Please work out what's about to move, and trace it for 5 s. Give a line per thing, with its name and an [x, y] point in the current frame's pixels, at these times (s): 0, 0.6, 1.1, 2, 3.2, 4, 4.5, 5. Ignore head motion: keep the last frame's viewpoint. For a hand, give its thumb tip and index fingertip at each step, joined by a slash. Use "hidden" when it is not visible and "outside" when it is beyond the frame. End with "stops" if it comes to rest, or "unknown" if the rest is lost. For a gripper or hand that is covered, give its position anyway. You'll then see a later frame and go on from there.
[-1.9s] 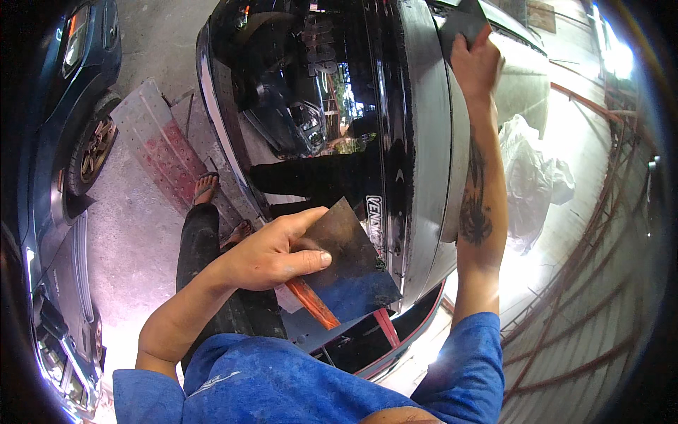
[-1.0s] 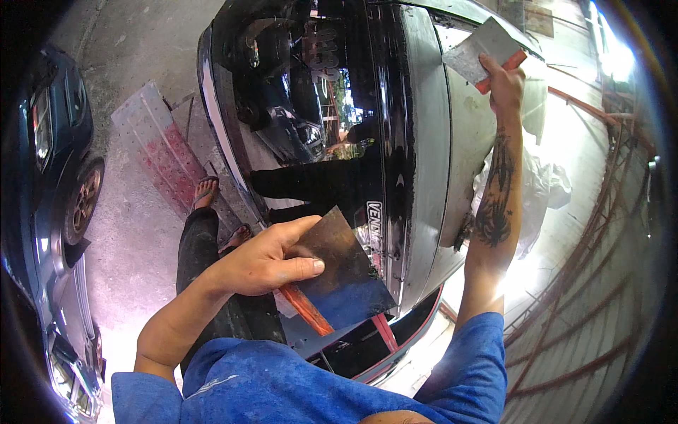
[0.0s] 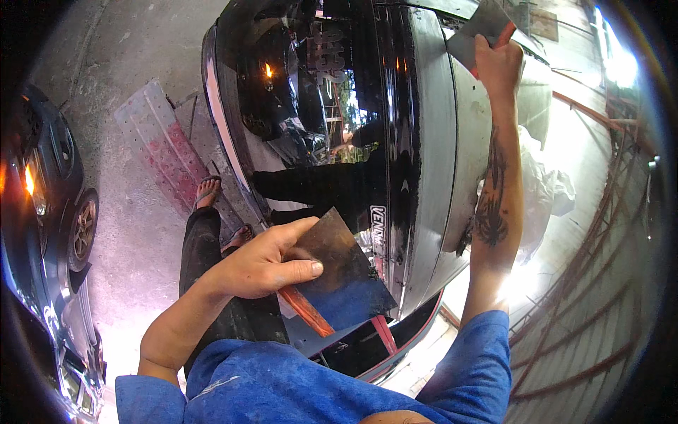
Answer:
wide metal putty scraper with orange grip: [336, 275] [336, 277] [333, 284] [347, 299] [359, 326] [364, 352] stops
smaller metal putty scraper with orange grip: [481, 37] [471, 39] [464, 38] [479, 125] [469, 148] [434, 283] [428, 306] [414, 310]
left hand: [322, 267]/[337, 230] [325, 267]/[340, 232] [321, 278]/[335, 241] [337, 292]/[348, 259] [351, 325]/[359, 295] [362, 347]/[366, 325] stops
right hand: [477, 23]/[483, 39] [466, 25]/[475, 32] [462, 31]/[470, 31] [475, 125]/[481, 121] [473, 146]/[479, 147] [434, 290]/[436, 287] [424, 310]/[424, 311] [420, 313]/[418, 307]

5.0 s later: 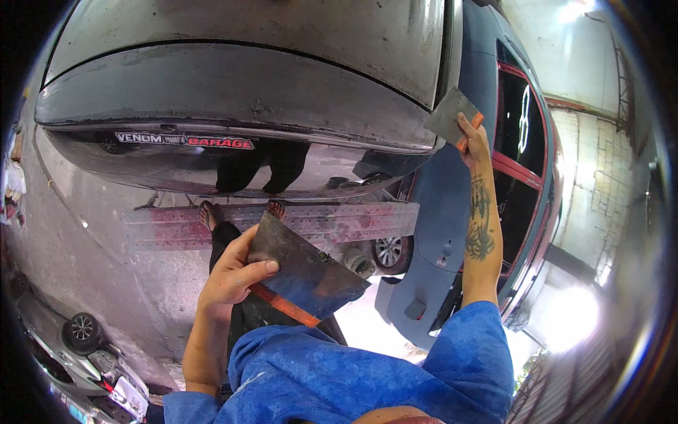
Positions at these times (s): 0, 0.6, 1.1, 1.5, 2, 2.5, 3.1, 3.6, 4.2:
wide metal putty scraper with orange grip: [304, 272] [313, 271] [307, 268] [296, 271] [245, 278] [140, 285] [105, 285] [94, 284] [84, 285]
smaller metal putty scraper with orange grip: [453, 118] [436, 113] [399, 93] [364, 68] [260, 36] [160, 26] [95, 32] [99, 23] [79, 28]
left hand: [274, 267]/[277, 224] [288, 263]/[288, 220] [279, 263]/[282, 220] [267, 269]/[272, 223] [214, 276]/[223, 227] [118, 283]/[124, 239] [93, 290]/[93, 252] [83, 287]/[82, 251] [75, 288]/[74, 256]
right hand: [462, 115]/[456, 109] [443, 102]/[438, 98] [407, 78]/[403, 80] [370, 54]/[376, 66] [259, 25]/[271, 35] [159, 19]/[168, 20] [96, 23]/[104, 20] [96, 18]/[102, 17] [78, 24]/[85, 21]

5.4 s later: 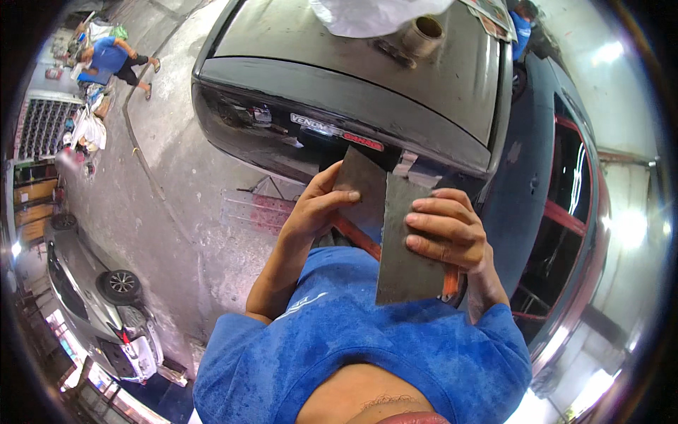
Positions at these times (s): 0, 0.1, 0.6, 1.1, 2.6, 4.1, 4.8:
wide metal putty scraper with orange grip: [362, 199] [383, 205] [440, 252] [437, 261] [388, 256] [391, 264] [393, 250]
smaller metal putty scraper with orange grip: [415, 242] [433, 245] [481, 275] [493, 194] [481, 181] [484, 169] [472, 158]
left hand: [350, 194]/[356, 159] [376, 200]/[383, 165] [432, 243]/[444, 212] [419, 246]/[428, 209] [371, 240]/[368, 204] [375, 247]/[372, 213] [369, 239]/[373, 205]
right hand: [421, 248]/[406, 239] [441, 252]/[429, 241] [475, 286]/[485, 267] [502, 190]/[501, 186] [488, 177]/[489, 179] [487, 163]/[487, 161] [477, 149]/[477, 149]

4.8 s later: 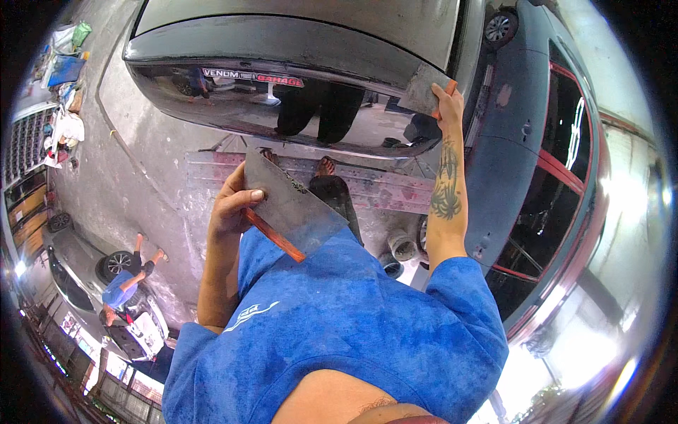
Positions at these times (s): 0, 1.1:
wide metal putty scraper with orange grip: [291, 207] [276, 201]
smaller metal putty scraper with orange grip: [427, 90] [385, 64]
left hand: [254, 196]/[264, 155] [239, 191]/[250, 155]
right hand: [433, 79]/[434, 79] [393, 58]/[401, 64]

